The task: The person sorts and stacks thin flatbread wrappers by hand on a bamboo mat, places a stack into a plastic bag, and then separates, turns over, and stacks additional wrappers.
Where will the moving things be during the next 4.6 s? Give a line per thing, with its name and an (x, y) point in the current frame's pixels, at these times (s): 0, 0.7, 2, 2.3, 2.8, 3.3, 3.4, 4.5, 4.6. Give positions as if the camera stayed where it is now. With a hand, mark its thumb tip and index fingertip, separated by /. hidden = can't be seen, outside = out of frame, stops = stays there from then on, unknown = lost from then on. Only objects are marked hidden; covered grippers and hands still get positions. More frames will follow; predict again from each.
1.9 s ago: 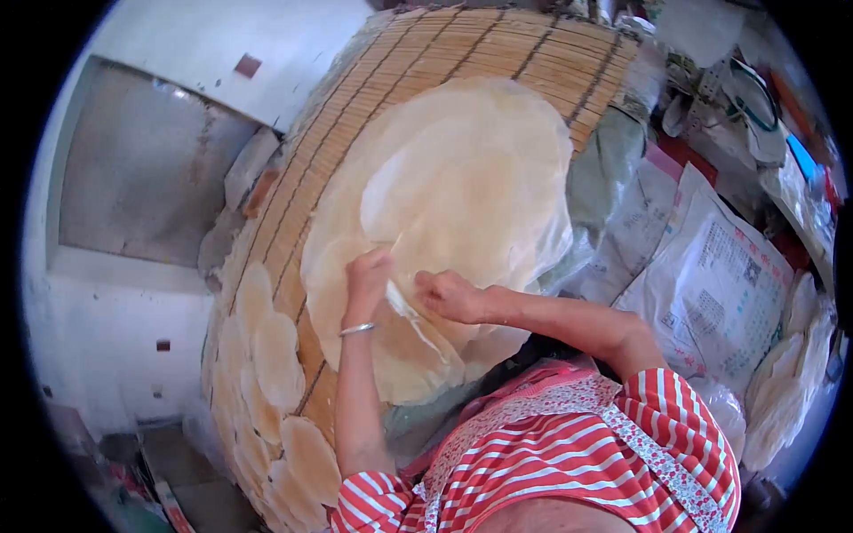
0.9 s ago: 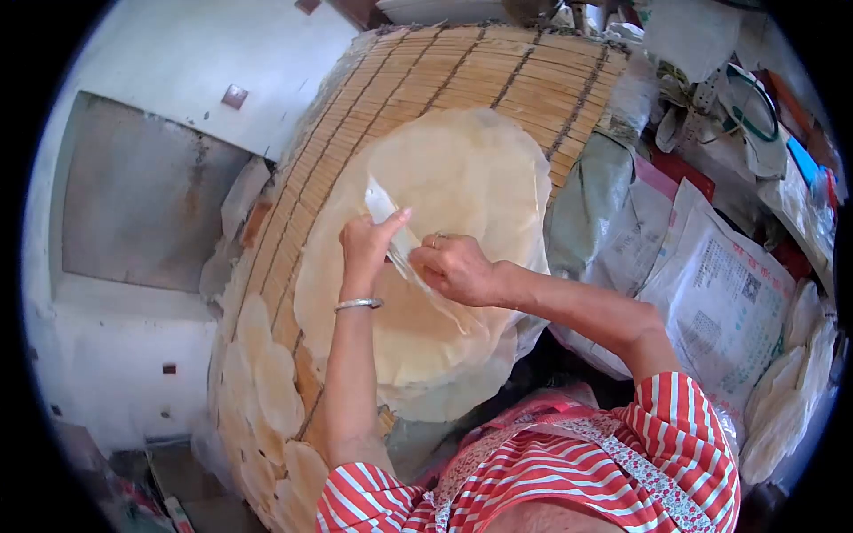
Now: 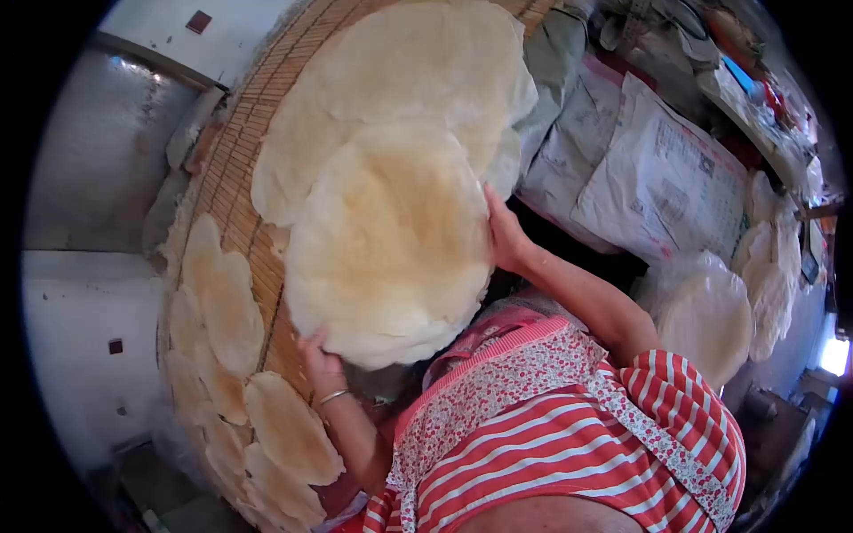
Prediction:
stack of thin round flatbread wrappers: (389, 247) (412, 222) (425, 210) (432, 206) (432, 204) (416, 208) (428, 209) stops
left hand: (321, 325)/(310, 308) (357, 289)/(355, 277) (362, 292)/(364, 282) (366, 294)/(362, 288) (373, 285)/(370, 272) (360, 272)/(358, 264) (359, 275)/(358, 270) (356, 288)/(348, 273) (355, 288)/(347, 273)
right hand: (491, 178)/(457, 182) (497, 201)/(497, 181) (421, 274)/(416, 268) (428, 302)/(424, 292) (402, 291)/(401, 284) (454, 244)/(453, 234) (500, 194)/(507, 177) (450, 214)/(447, 203) (465, 207)/(462, 197)

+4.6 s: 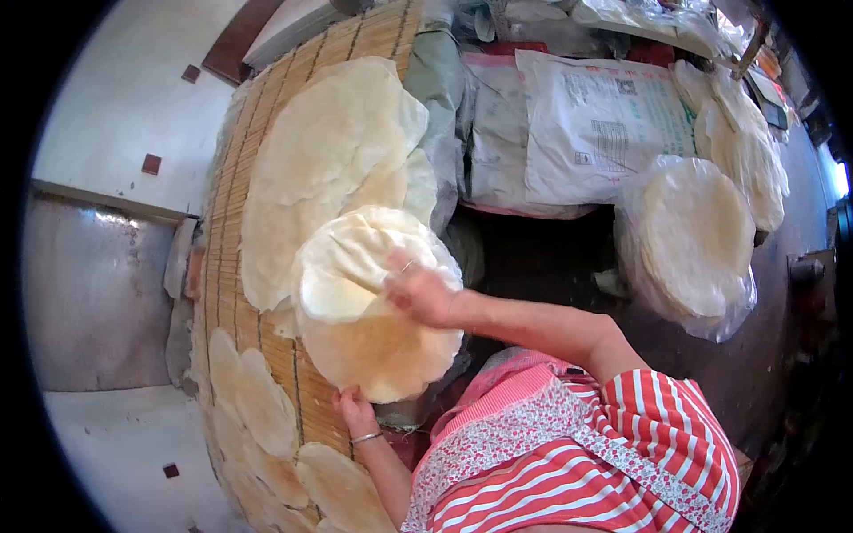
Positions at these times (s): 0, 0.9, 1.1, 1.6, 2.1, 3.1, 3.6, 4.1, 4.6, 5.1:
stack of thin round flatbread wrappers: (377, 304) (373, 309) (375, 311) (379, 306) (401, 309) (748, 237) (727, 225) (718, 242) (761, 360) (778, 362)
left hand: (354, 391)/(343, 379) (354, 393)/(340, 381) (354, 392)/(340, 381) (349, 387)/(340, 377) (321, 391)/(323, 380) (675, 238)/(669, 220) (660, 245)/(652, 235) (646, 256)/(638, 254) (647, 312)/(648, 307) (745, 294)/(735, 271)
right hand: (400, 298)/(392, 290) (388, 275)/(391, 272) (400, 258)/(413, 260) (441, 265)/(453, 253) (445, 267)/(448, 263) (757, 269)/(755, 273) (749, 275)/(745, 281) (764, 287)/(770, 279) (765, 380)/(778, 368) (770, 416)/(768, 410)

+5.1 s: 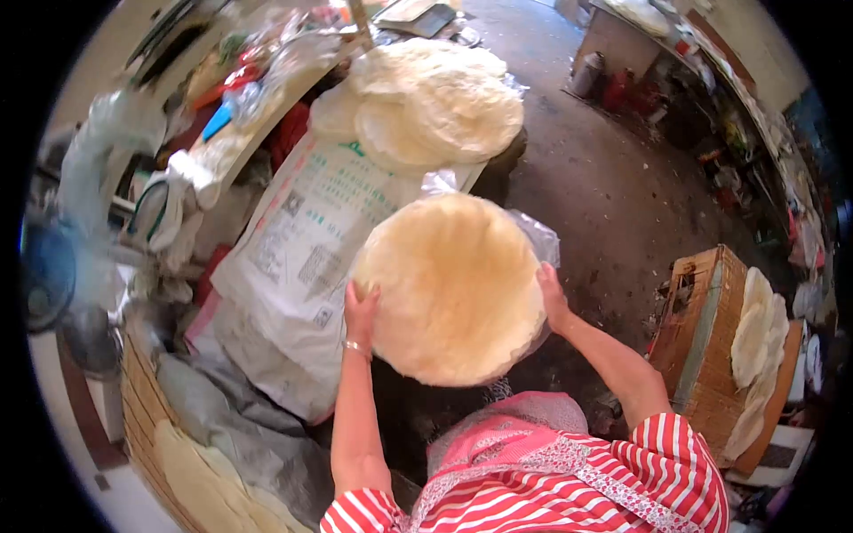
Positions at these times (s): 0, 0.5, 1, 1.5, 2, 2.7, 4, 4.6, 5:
stack of thin round flatbread wrappers: (449, 288) (468, 282) (457, 313) (412, 437) (412, 437) hidden hidden hidden hidden
stack of thin round flatbread wrappers: hidden hidden hidden (210, 517) (210, 517) (210, 517) outside outside outside
left hand: (374, 289)/(361, 277) (381, 305)/(362, 295) (378, 325)/(364, 318) (301, 525)/(296, 525) outside outside outside outside outside
right hand: (541, 274)/(543, 264) (536, 265)/(542, 255) (541, 273)/(541, 262) (335, 445)/(315, 443) outside outside outside outside outside

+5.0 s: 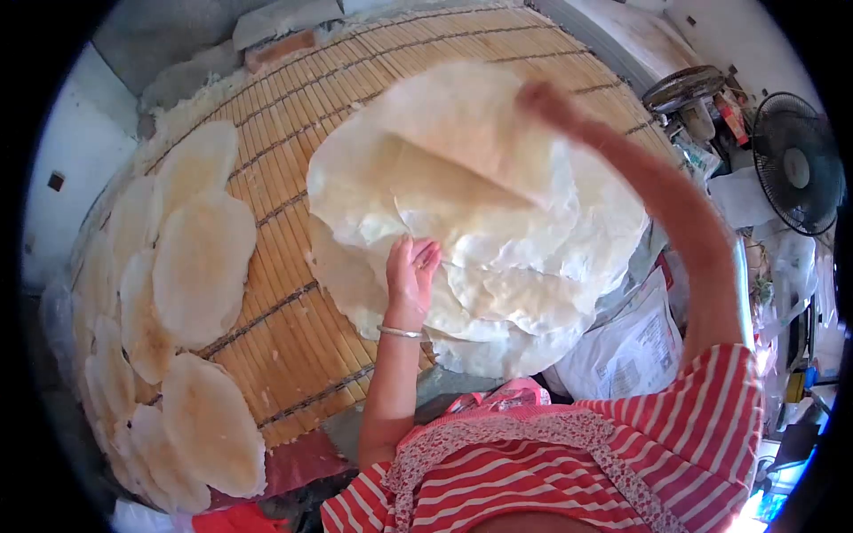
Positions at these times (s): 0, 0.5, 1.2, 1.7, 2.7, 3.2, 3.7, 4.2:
stack of thin round flatbread wrappers: (467, 133) (514, 97) (492, 161) (527, 153) (591, 141) (505, 151) (505, 152) (420, 172)
left hand: (409, 236)/(413, 236) (431, 250)/(431, 252) (466, 208)/(474, 211) unknown
right hand: (527, 108)/(527, 111) (541, 152)/(520, 141) (515, 180)/(515, 178) unknown

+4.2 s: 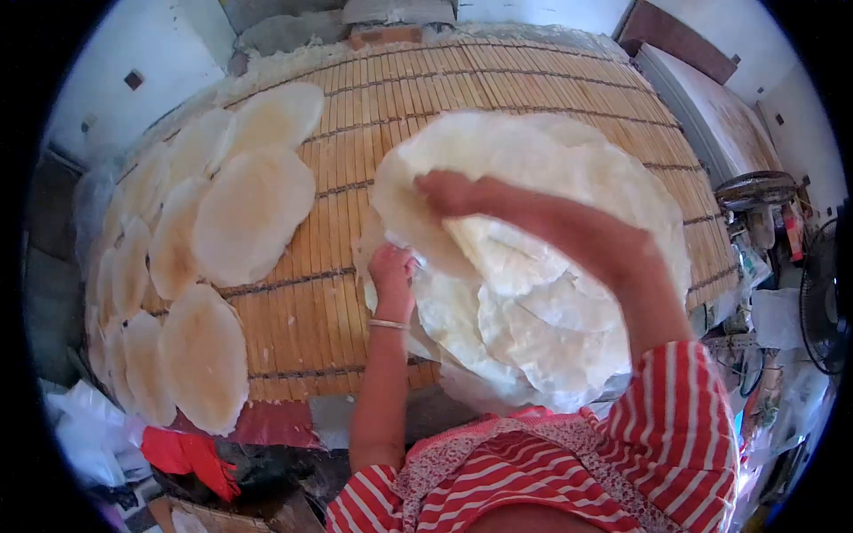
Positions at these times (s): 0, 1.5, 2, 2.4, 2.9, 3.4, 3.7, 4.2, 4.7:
stack of thin round flatbread wrappers: (486, 200) (487, 189) (614, 139) (723, 174) (637, 222) (628, 223) (637, 227) (587, 248) (649, 249)
left hand: (408, 251)/(405, 252) (418, 258)/(421, 252) (505, 259)/(509, 256) (563, 254)/(564, 257) (595, 236)/(598, 234) (548, 260)/(545, 248) (502, 283)/(498, 284) (504, 239)/(530, 251) (460, 321)/(468, 318)
right hand: (431, 197)/(427, 189) (439, 156)/(433, 138) (688, 84)/(688, 61) (702, 153)/(688, 131) (589, 235)/(588, 224) (604, 213)/(601, 200) (599, 201)/(593, 188) (533, 277)/(543, 266) (652, 229)/(649, 205)

